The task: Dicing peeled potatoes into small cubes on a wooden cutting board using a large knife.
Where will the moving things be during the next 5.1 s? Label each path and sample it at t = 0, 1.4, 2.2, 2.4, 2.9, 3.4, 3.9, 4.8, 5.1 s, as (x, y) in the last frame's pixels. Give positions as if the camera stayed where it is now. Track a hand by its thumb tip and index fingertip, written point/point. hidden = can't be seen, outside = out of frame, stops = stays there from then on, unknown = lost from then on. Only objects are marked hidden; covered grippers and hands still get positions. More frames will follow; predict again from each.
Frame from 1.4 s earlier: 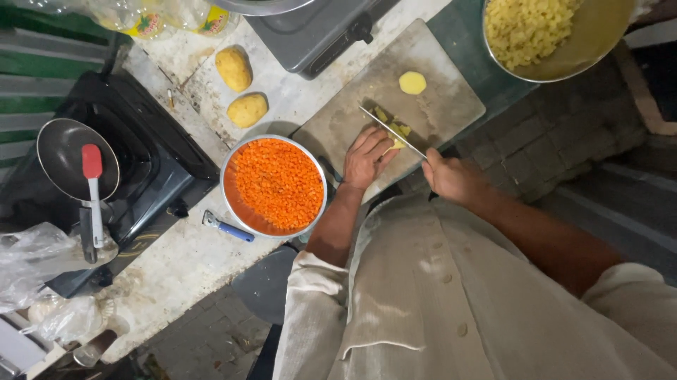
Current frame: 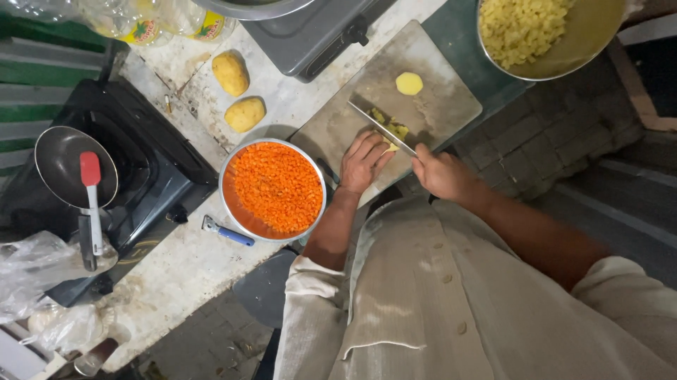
large steel cleaver: (385, 130) (380, 131) (381, 140) (377, 140) (374, 126) (382, 146) (378, 143) (381, 142) (381, 148)
left hand: (394, 151)/(389, 147) (390, 154)/(383, 149) (386, 152)/(379, 148) (386, 152)/(379, 148) (388, 155)/(380, 151) (385, 158)/(378, 153) (384, 155)/(377, 151) (383, 160)/(379, 159) (382, 158)/(379, 157)
right hand: (414, 165)/(423, 164) (409, 164)/(419, 160) (413, 171)/(419, 174) (409, 168)/(414, 171) (404, 162)/(414, 154) (414, 178)/(422, 178) (410, 175)/(418, 176) stops

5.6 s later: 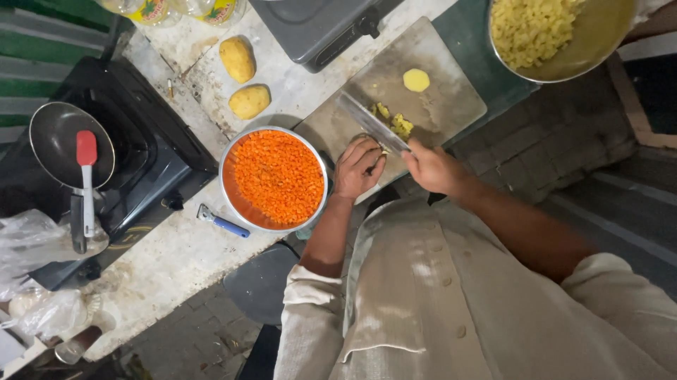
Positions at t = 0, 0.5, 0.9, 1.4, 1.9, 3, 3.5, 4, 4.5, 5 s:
large steel cleaver: (377, 126) (408, 117) (406, 123) (508, 48) (672, 61) (433, 112) (442, 119) (421, 123) (407, 125) (391, 127)
left hand: (385, 154)/(383, 151) (374, 153)/(368, 143) (375, 163)/(367, 150) (590, 133)/(607, 59) (658, 57)/outside (422, 156)/(360, 125) (418, 142)/(391, 88) (422, 134)/(384, 106) (416, 126)/(370, 106) (393, 121)/(374, 107)
right hand: (407, 157)/(413, 151) (447, 152)/(452, 144) (451, 155)/(450, 141) (564, 121)/(586, 121) outside (474, 139)/(470, 139) (476, 151)/(470, 155) (445, 158)/(442, 162) (428, 162)/(425, 166) (406, 168)/(405, 171)

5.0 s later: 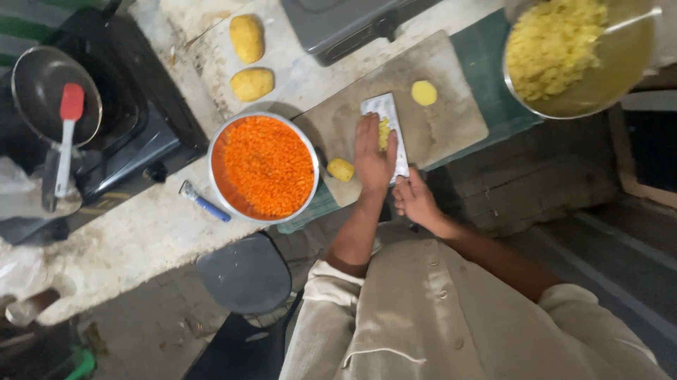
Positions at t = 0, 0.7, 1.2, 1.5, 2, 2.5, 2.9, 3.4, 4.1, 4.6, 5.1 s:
large steel cleaver: (390, 137) (483, 108) (572, 158) outside (647, 103) (438, 132) (408, 132) (389, 155) (411, 142) (624, 123) (596, 99)
pile of chopped potato pieces: (384, 133) (472, 95) (601, 31) hidden hidden hidden hidden hidden hidden hidden hidden
left hand: (394, 131)/(377, 114) (490, 93)/(474, 72) (631, 3)/outside (630, 48)/outside (609, 51)/(614, 24) (366, 174)/(353, 145) (371, 169)/(357, 148) (370, 165)/(358, 142) (395, 144)/(386, 125) (552, 49)/(553, 38) (449, 67)/(447, 57)
right hand: (398, 180)/(398, 183) (477, 166)/(473, 172) (579, 216)/(567, 224) (666, 203)/(654, 207) (623, 182)/(622, 185) (471, 166)/(473, 173) (447, 151)/(450, 159) (423, 181)/(425, 188) (440, 180)/(444, 186) (629, 191)/(624, 198) (597, 168)/(602, 177)

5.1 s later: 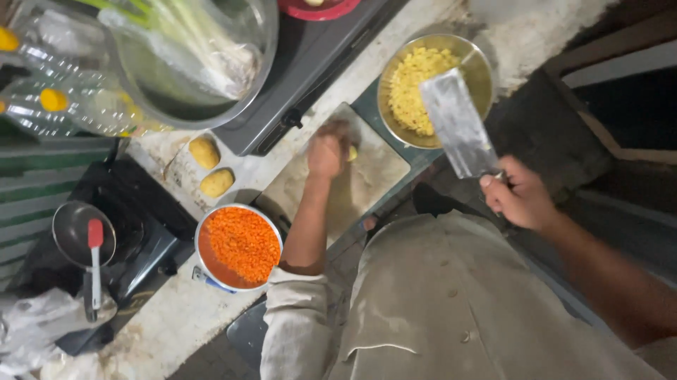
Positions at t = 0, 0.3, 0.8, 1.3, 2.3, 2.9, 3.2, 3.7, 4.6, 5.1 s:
large steel cleaver: (460, 127) (384, 150) (343, 187) (338, 188) (330, 187) (323, 187) (327, 188) (325, 189) (318, 203) (334, 213)
round potato slice: (350, 153) (350, 162) (346, 191) (348, 190) (345, 193) (346, 194) (345, 195) (342, 196) (324, 196) (342, 185)
left hand: (348, 132)/(347, 123) (341, 171)/(341, 163) (338, 206)/(339, 200) (339, 200)/(341, 192) (337, 206)/(341, 196) (338, 204)/(341, 196) (338, 203)/(342, 195) (335, 202)/(338, 200) (321, 222)/(315, 217) (340, 189)/(344, 179)
right hand: (483, 179)/(490, 185) (418, 190)/(423, 194) (377, 214)/(380, 205) (371, 209)/(371, 198) (365, 204)/(364, 189) (353, 202)/(356, 190) (360, 205)/(361, 190) (356, 204)/(359, 191) (360, 212)/(361, 203) (366, 219)/(367, 213)

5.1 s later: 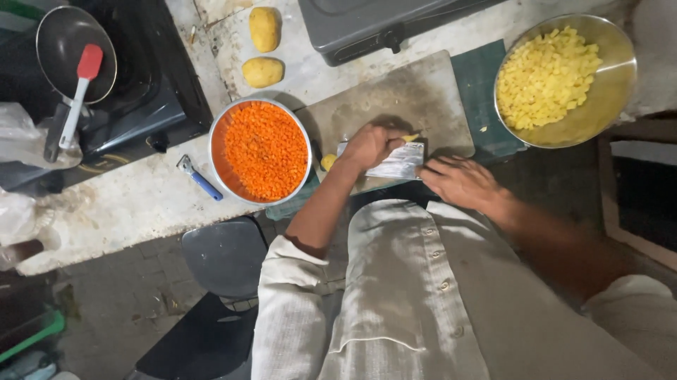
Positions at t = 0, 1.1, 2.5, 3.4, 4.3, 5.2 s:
large steel cleaver: (391, 161) (425, 140) (406, 143) (390, 136) (382, 129) (380, 133)
round potato slice: (408, 137) (398, 139) (389, 147) (389, 145) (387, 147) (387, 154)
left hand: (403, 140)/(411, 133) (405, 149)/(394, 128) (395, 155)/(388, 148) stops
right hand: (423, 182)/(426, 177) (453, 185)/(455, 168) (440, 183)/(438, 167) (426, 166)/(421, 152) (409, 166)/(416, 160) (408, 171)/(416, 164)

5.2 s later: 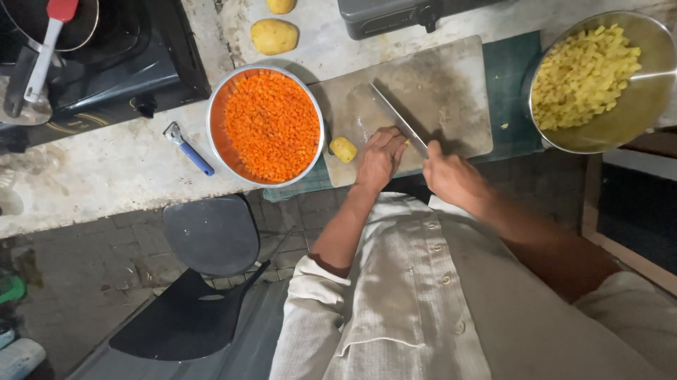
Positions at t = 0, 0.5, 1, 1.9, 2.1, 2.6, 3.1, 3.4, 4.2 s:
large steel cleaver: (400, 119) (394, 114) (394, 111) (387, 109) (391, 115) (388, 114) (407, 130) (432, 154) (431, 136)
left hand: (408, 141)/(408, 137) (400, 146)/(398, 138) (402, 145)/(401, 139) (398, 146)/(397, 140) (396, 148)/(395, 143) (396, 145)/(396, 145) (399, 159)/(400, 150) (432, 160)/(425, 133) (433, 134)/(405, 107)
right hand: (426, 162)/(434, 155) (421, 157)/(427, 146) (418, 157)/(424, 146) (413, 152)/(420, 140) (414, 160)/(422, 150) (411, 163)/(419, 151) (452, 175)/(459, 161) (469, 189)/(480, 188) (448, 179)/(442, 168)

